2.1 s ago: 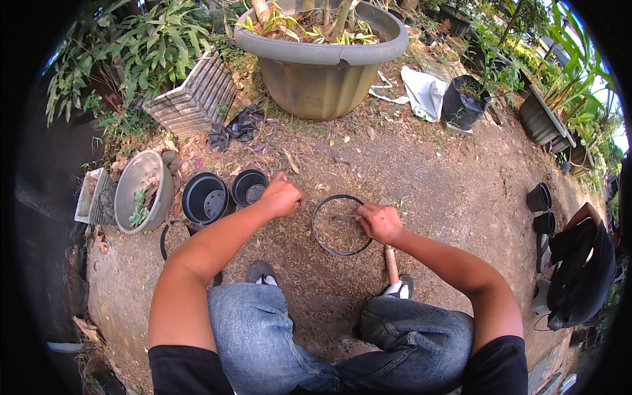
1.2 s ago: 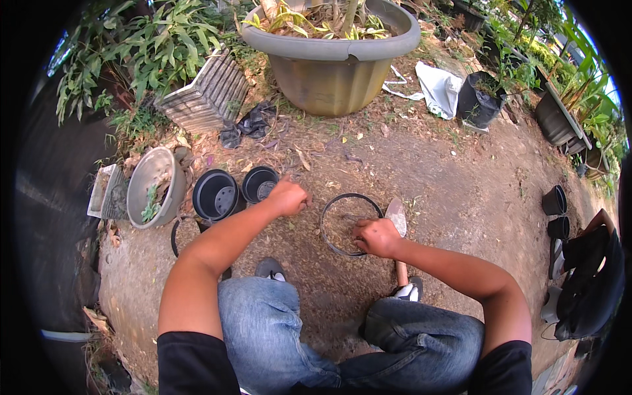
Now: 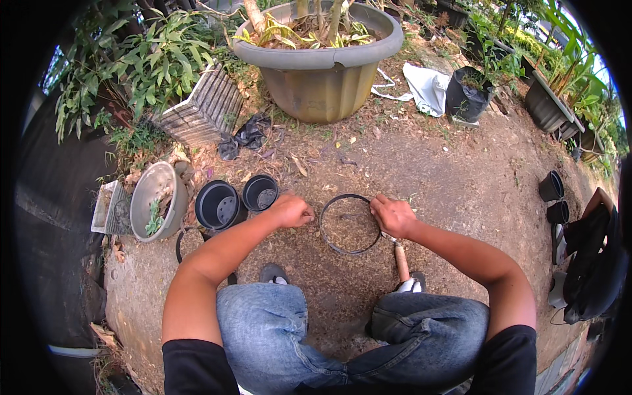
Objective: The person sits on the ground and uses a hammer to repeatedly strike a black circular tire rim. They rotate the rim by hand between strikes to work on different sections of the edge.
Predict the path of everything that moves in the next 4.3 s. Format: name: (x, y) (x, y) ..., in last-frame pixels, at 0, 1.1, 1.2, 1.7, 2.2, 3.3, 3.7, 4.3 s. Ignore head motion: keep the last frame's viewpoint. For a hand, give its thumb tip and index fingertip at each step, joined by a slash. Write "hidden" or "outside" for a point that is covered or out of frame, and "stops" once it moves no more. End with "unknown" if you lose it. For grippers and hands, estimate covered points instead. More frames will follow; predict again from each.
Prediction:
left hand: (312, 221)/(308, 218) (336, 208)/(335, 202) (333, 209)/(329, 203) (319, 209)/(305, 209) (328, 218)/(326, 214) (326, 200)/(319, 189) (333, 226)/(338, 207) (330, 256)/(334, 242)
right hand: (374, 214)/(375, 208) (354, 246)/(345, 238) (350, 249)/(343, 241) (367, 214)/(368, 211) (370, 205)/(372, 201) (368, 223)/(365, 211) (365, 239)/(358, 230) (380, 210)/(379, 205)

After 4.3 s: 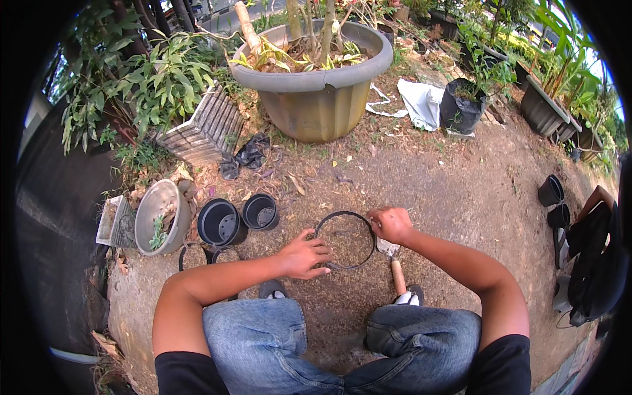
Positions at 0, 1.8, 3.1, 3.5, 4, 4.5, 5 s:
right hand: (375, 225)/(374, 221) (365, 243)/(362, 237) (364, 262)/(360, 257) (368, 246)/(365, 243) (367, 250)/(361, 244) (366, 247)/(361, 243) (365, 257)/(357, 253)

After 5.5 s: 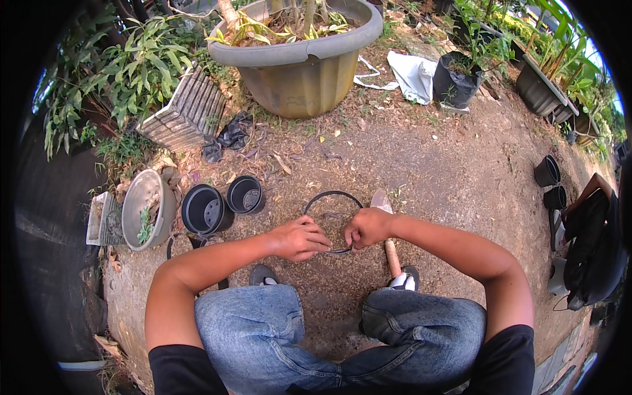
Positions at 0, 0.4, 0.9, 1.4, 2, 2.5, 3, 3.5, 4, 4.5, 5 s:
left hand: (314, 255)/(329, 250) (325, 267)/(338, 263) (314, 250)/(323, 238) (320, 244)/(328, 232) (316, 236)/(317, 226) (322, 233)/(320, 229) (339, 280)/(338, 271) (313, 250)/(311, 240) (313, 248)/(309, 240) (312, 250)/(306, 242) (325, 264)/(341, 249)
right hand: (358, 250)/(350, 242) (352, 249)/(340, 243) (351, 243)/(344, 241) (359, 237)/(352, 230) (354, 244)/(348, 241) (358, 242)/(359, 238) (355, 247)/(346, 245) (353, 246)/(343, 246) (331, 250)/(321, 237) (331, 253)/(326, 245) (364, 215)/(361, 211)

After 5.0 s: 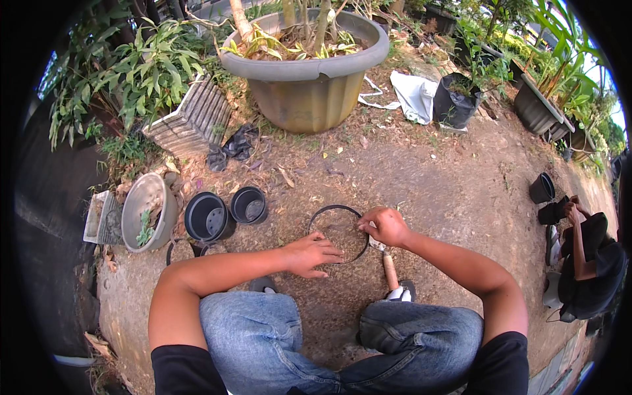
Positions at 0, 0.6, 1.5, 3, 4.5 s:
black plastic pot filled with soil: (338, 234) (338, 234) (338, 234) (339, 234) (174, 297)
left hand: (325, 275)/(341, 261) (319, 267)/(326, 260) (316, 263)/(328, 253) (311, 232)/(311, 219) (182, 323)/(170, 317)
right hand: (365, 230)/(362, 226) (361, 252)/(356, 244) (355, 275)/(340, 262) (366, 235)/(370, 232) (176, 291)/(187, 275)

